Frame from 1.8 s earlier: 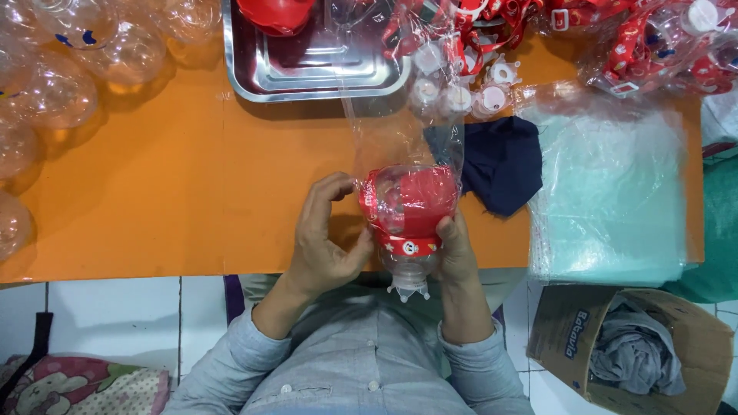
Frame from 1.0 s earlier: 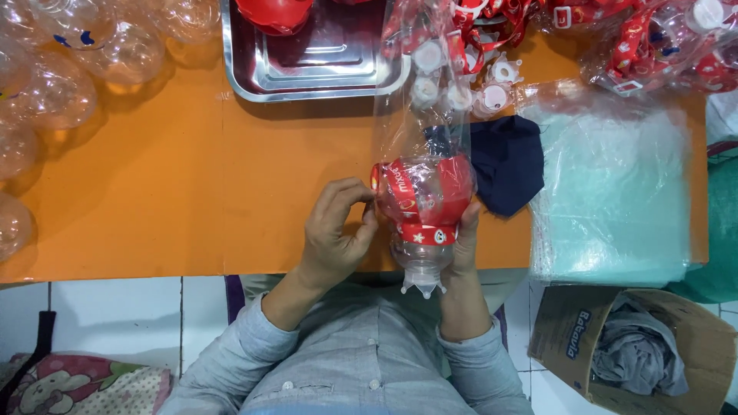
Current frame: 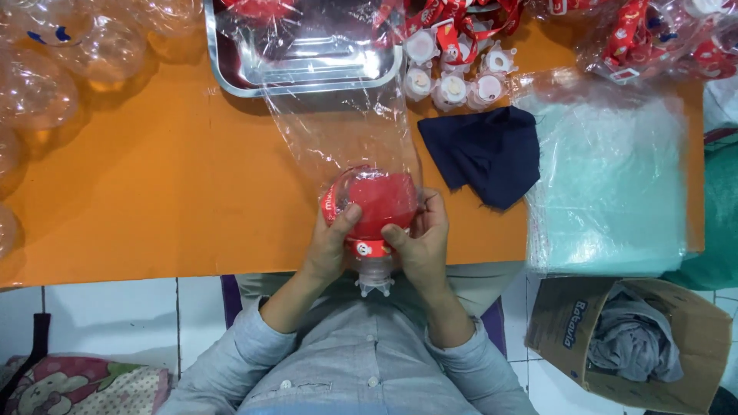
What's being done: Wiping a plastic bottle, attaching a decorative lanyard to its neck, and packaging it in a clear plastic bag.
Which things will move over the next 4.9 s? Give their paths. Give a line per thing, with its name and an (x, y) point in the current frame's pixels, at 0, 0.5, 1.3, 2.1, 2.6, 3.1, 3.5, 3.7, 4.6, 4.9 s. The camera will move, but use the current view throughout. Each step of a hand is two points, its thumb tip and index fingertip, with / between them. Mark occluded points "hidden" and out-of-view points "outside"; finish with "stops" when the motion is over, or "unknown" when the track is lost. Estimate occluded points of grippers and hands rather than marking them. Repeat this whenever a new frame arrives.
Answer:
clear bottle with red base and lanyard: (372, 221) (340, 268) (344, 177) (347, 110) (354, 99) (346, 127) (343, 133) (354, 136) (382, 120) (370, 129)
clear plastic bag: (348, 133) (310, 172) (344, 149) (351, 114) (357, 104) (347, 133) (338, 136) (346, 142) (374, 122) (365, 132)
left hand: (359, 206)/(362, 168) (300, 243)/(332, 211) (310, 179)/(341, 168) (302, 120)/(299, 61) (305, 92)/(323, 45) (302, 107)/(311, 59) (310, 137)/(326, 60) (331, 116)/(346, 31) (360, 138)/(362, 168) (340, 105)/(343, 132)
right hand: (377, 228)/(402, 188) (391, 245)/(386, 230) (390, 207)/(391, 211) (417, 107)/(420, 124) (418, 111)/(402, 102) (362, 156)/(380, 104) (331, 176)/(332, 85) (344, 176)/(350, 83) (366, 155)/(413, 82) (352, 171)/(394, 98)

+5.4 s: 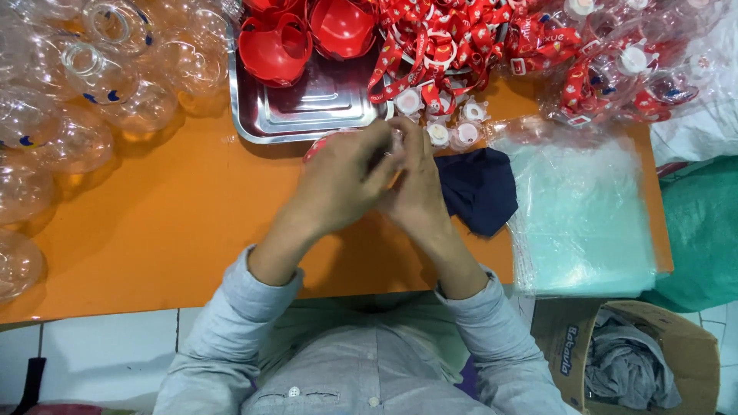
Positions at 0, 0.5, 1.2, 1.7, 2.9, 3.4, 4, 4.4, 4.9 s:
clear bottle with red base and lanyard: (360, 156) (391, 151) (399, 164) (368, 198) (397, 202) stops
clear plastic bag: (355, 156) (384, 153) (392, 168) (364, 200) (394, 201) (389, 209) (379, 204) (384, 202) (403, 209)
left hand: (400, 159)/(390, 158) (388, 201)/(381, 203) (393, 208)/(390, 226) (368, 230)/(333, 214) (359, 185)/(350, 122) (380, 165)/(383, 147) (345, 177)/(338, 194) (358, 186)/(348, 158) (371, 234)/(395, 208)
right hand: (364, 181)/(391, 123) (378, 165)/(434, 130) (386, 177)/(432, 136) (392, 209)/(389, 171) (373, 268)/(424, 207) (418, 229)/(430, 229) (384, 210)/(386, 197) (388, 223)/(386, 176) (432, 224)/(436, 194)

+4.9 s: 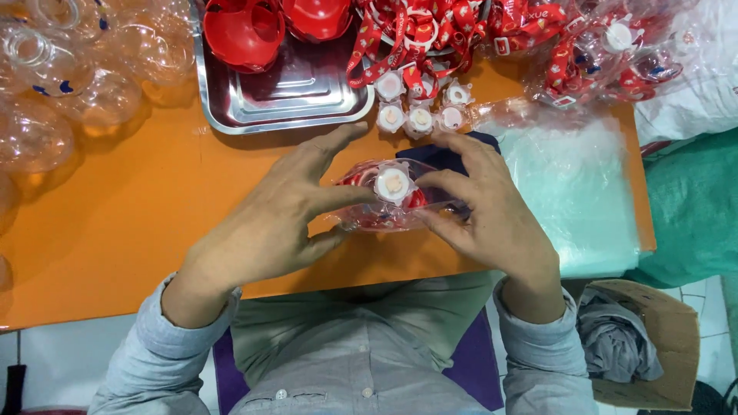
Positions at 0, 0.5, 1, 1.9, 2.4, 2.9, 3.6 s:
clear bottle with red base and lanyard: (384, 194) (389, 197) (390, 200) (452, 212) (583, 81) (560, 61) (548, 63)
clear plastic bag: (383, 199) (384, 194) (384, 199) (443, 211) (577, 79) (558, 60) (550, 58)
left hand: (351, 227)/(374, 198) (347, 167)/(351, 186) (339, 181)/(352, 180) (425, 237)/(434, 197) (556, 107)/(574, 44) (531, 85)/(545, 38) (512, 108)/(515, 30)
right hand: (415, 214)/(418, 182) (429, 163)/(431, 196) (415, 170)/(430, 171) (451, 250)/(477, 200) (608, 81)/(622, 56) (577, 63)/(589, 45) (565, 82)/(630, 54)

